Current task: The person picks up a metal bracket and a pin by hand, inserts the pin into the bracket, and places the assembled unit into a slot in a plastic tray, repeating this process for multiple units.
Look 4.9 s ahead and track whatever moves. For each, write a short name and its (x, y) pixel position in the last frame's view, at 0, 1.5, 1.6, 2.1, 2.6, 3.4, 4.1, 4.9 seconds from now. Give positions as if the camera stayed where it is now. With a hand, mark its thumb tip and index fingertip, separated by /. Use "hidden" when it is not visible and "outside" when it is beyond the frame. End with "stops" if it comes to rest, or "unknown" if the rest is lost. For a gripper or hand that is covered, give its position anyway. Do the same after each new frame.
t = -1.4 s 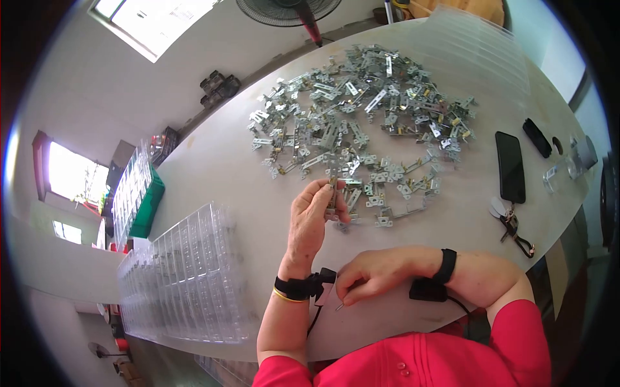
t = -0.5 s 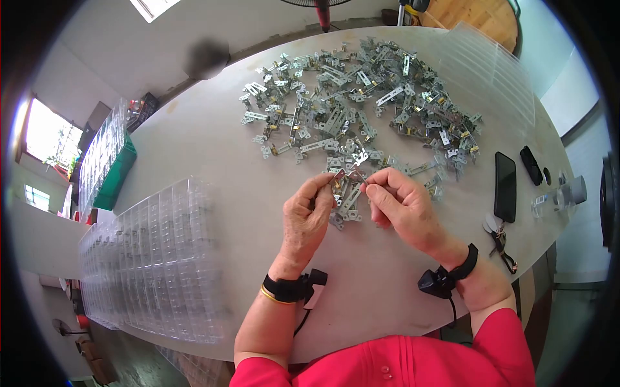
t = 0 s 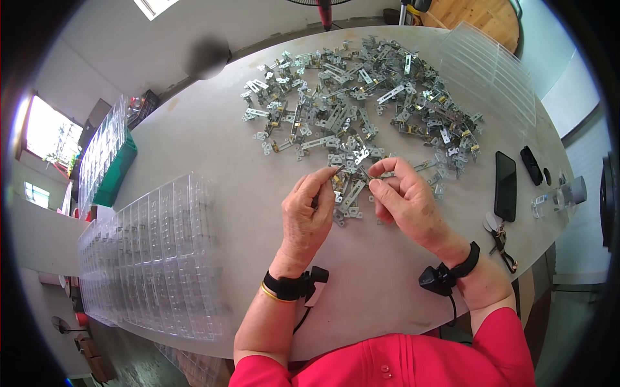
silver metal bracket: (335, 176) (330, 178) (331, 178) (331, 179) (351, 184) (347, 186) (336, 178) (344, 191)
thin metal pin tool: (366, 174) (371, 181) (365, 184) (365, 182) (369, 176) (367, 180) (370, 178) (359, 192)
left hand: (326, 184)/(332, 168) (325, 184)/(334, 172) (326, 183)/(333, 171) (325, 185)/(332, 172) (338, 191)/(348, 180) (344, 194)/(348, 177) (322, 183)/(332, 172) (345, 192)/(346, 192)
right hand: (374, 182)/(371, 177) (377, 179)/(375, 187) (371, 186)/(370, 191) (372, 188)/(370, 189) (382, 173)/(370, 181) (375, 195)/(375, 190) (376, 182)/(370, 189) (368, 199)/(367, 205)

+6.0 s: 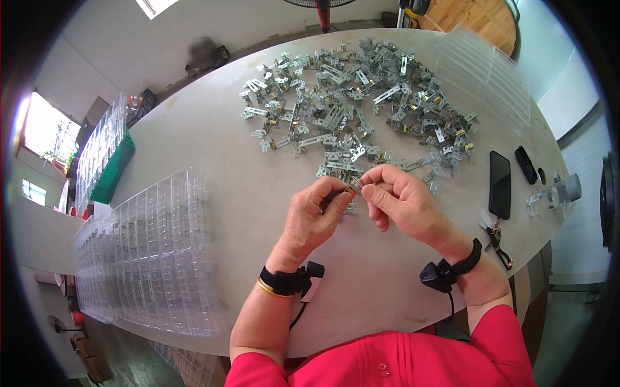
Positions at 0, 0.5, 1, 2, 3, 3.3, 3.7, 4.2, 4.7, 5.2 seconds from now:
silver metal bracket: (344, 192) (353, 202) (333, 193) (338, 192) (359, 207) (352, 197) (357, 187) (360, 172) (343, 178) (342, 180)
thin metal pin tool: (359, 185) (369, 168) (362, 184) (362, 185) (361, 176) (359, 172) (372, 156) (374, 145) (359, 171) (360, 178)
left hand: (347, 196)/(345, 195) (360, 206)/(353, 203) (339, 186)/(339, 190) (344, 194)/(341, 195) (366, 209)/(363, 199) (359, 197)/(352, 190) (354, 189)/(342, 174) (352, 192)/(352, 184) (347, 187)/(339, 173) (349, 190)/(342, 174)
right hand: (366, 187)/(363, 187) (374, 171)/(371, 175) (370, 188)/(367, 192) (369, 188)/(369, 193) (366, 184)/(360, 182) (366, 178)/(361, 179) (379, 162)/(371, 161) (382, 150)/(377, 145) (369, 179)/(373, 182) (367, 185)/(373, 188)

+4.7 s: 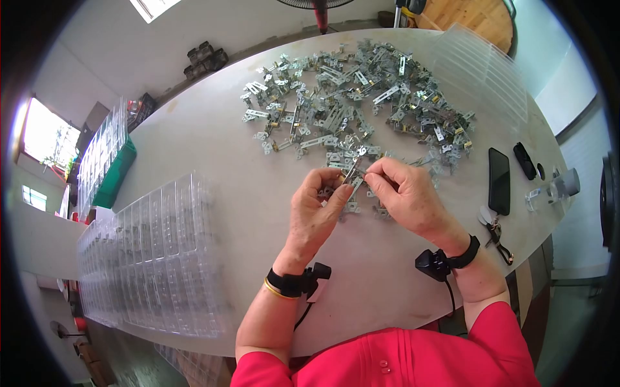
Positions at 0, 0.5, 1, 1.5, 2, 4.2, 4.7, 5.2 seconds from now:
silver metal bracket: (345, 178) (345, 180) (293, 160) (288, 183) (294, 186) (149, 228) (131, 243) hidden
thin metal pin tool: (361, 171) (362, 178) (335, 254) (337, 258) (337, 258) hidden (338, 256) (338, 255)
left hand: (349, 186)/(341, 173) (351, 189)/(344, 174) (294, 164)/(292, 167) (289, 189)/(280, 195) (291, 194)/(280, 199) (149, 234)/(146, 242) (132, 245)/(137, 250) (133, 236)/(134, 242)
right hand: (371, 179)/(374, 181) (369, 184)/(375, 187) (344, 251)/(349, 251) (348, 258)/(350, 258) (348, 258)/(351, 259) unknown

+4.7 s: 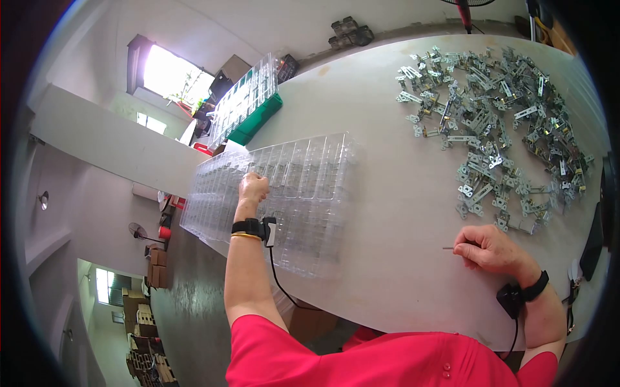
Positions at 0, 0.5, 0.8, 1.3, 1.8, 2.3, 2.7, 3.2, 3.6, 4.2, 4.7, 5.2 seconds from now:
thin metal pin tool: (450, 249) (451, 248) (451, 248) (452, 256) (448, 286) (450, 286) (448, 285) (446, 282) (447, 281) (469, 217) (480, 150) (473, 160)
silver metal bracket: (515, 224) (515, 224) (515, 224) (515, 224) (515, 224) (521, 230) (524, 227) (515, 225) (518, 210) (467, 174) stops
left hand: (262, 180)/(265, 186) (267, 173)/(265, 178) (280, 174)/(280, 182) (392, 152)/(378, 155) (513, 215)/(512, 204) (516, 235)/(518, 222) (521, 225)/(521, 222) (515, 219)/(514, 216) (512, 203)/(512, 201) (459, 171)/(463, 174) (452, 174)/(455, 176) (467, 178)/(460, 164)
right hand: (458, 249)/(461, 255) (459, 249)/(462, 255) (459, 249)/(462, 254) (462, 256)/(462, 257) (458, 285)/(456, 279) (457, 286)/(458, 284) (456, 284)/(457, 281) (456, 281)/(454, 278) (456, 281)/(454, 276) (472, 239)/(469, 240) (487, 158)/(485, 158) (479, 159)/(478, 162)

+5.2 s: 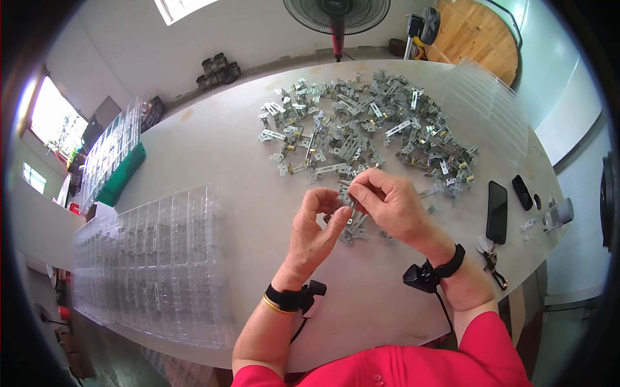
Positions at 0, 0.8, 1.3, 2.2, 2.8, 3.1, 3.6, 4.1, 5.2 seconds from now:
thin metal pin tool: (350, 190) (347, 195) (347, 203) (357, 193) (347, 197) (349, 197) (351, 200) (353, 202) (355, 197)
silver metal bracket: (347, 204) (327, 218) (331, 219) (335, 224) (324, 216) (324, 216) (330, 220) (339, 225) (335, 220)
left hand: (345, 208)/(335, 195) (319, 196)/(335, 200) (328, 200)/(337, 201) (338, 207)/(343, 207) (316, 198)/(331, 197) (319, 200)/(332, 197) (326, 202)/(338, 204) (340, 209)/(347, 212) (321, 201)/(350, 207)
right hand: (356, 187)/(355, 190) (358, 199)/(359, 201) (357, 203)/(357, 194) (363, 195)/(364, 195) (359, 203)/(360, 201) (362, 203)/(363, 201) (362, 203)/(364, 202) (361, 199)/(357, 207) (361, 210)/(363, 209)

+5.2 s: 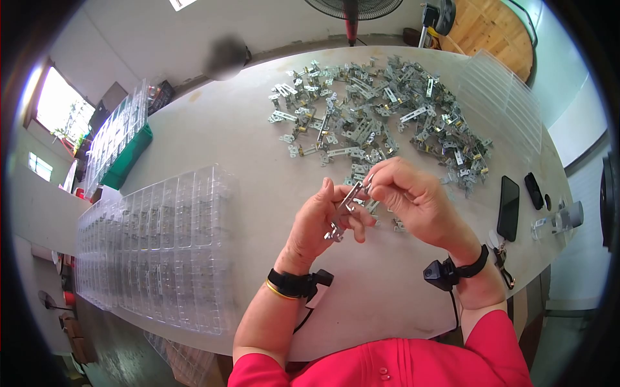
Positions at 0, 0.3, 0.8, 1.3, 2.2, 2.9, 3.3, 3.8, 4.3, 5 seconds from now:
thin metal pin tool: (369, 181) (383, 159) (372, 174) (355, 196) (356, 199) (359, 195) (371, 173) (361, 184) (366, 185) (369, 193)
silver metal bracket: (346, 205) (352, 179) (336, 199) (347, 198) (344, 199) (350, 202) (344, 208) (342, 203) (349, 205) (364, 204)
left hand: (333, 184)/(362, 192) (342, 192)/(346, 161) (340, 186)/(354, 178) (349, 194)/(358, 182) (342, 197)/(351, 176) (358, 201)/(358, 191) (342, 191)/(353, 185) (333, 188)/(344, 180) (349, 196)/(356, 188) (368, 210)/(357, 190)
right hand: (375, 195)/(377, 193) (390, 162)/(382, 165) (382, 172)/(380, 178) (367, 200)/(363, 199) (368, 200)/(367, 192) (370, 198)/(370, 192) (379, 179)/(377, 176) (373, 189)/(372, 186) (377, 189)/(374, 188) (373, 190)/(371, 197)

